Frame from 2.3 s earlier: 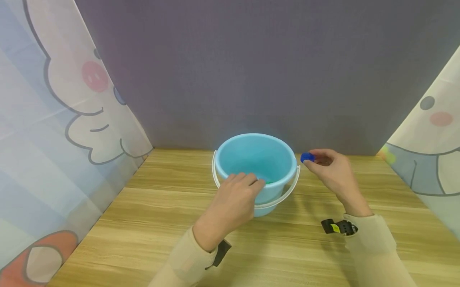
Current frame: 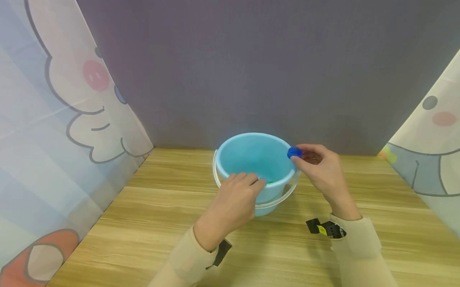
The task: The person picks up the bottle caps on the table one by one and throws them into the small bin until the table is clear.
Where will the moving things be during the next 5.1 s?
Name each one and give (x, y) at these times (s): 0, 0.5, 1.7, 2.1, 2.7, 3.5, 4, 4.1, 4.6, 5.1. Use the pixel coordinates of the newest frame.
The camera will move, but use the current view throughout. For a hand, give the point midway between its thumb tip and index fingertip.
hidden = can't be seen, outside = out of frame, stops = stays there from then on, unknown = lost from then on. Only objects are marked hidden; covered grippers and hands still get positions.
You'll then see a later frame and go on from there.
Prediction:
small blue bottle cap: (295, 153) (291, 153) (282, 155) (280, 156) (281, 156) (279, 156) (277, 156) (277, 156) (276, 155) hidden
right hand: (297, 154) (294, 155) (284, 156) (283, 157) (283, 157) (281, 157) stops

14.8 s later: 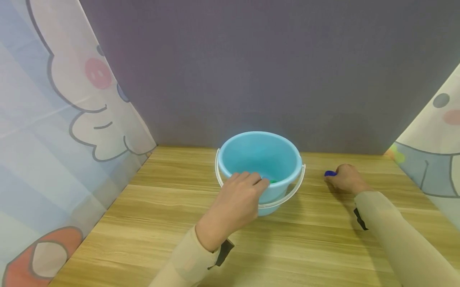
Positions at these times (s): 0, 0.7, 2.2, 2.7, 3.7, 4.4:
wide dark blue bottle cap: (331, 174) (330, 173) (328, 173) (325, 172) (321, 171) (317, 169)
right hand: (335, 184) (336, 183) (334, 178) (329, 175) (325, 175) (320, 171)

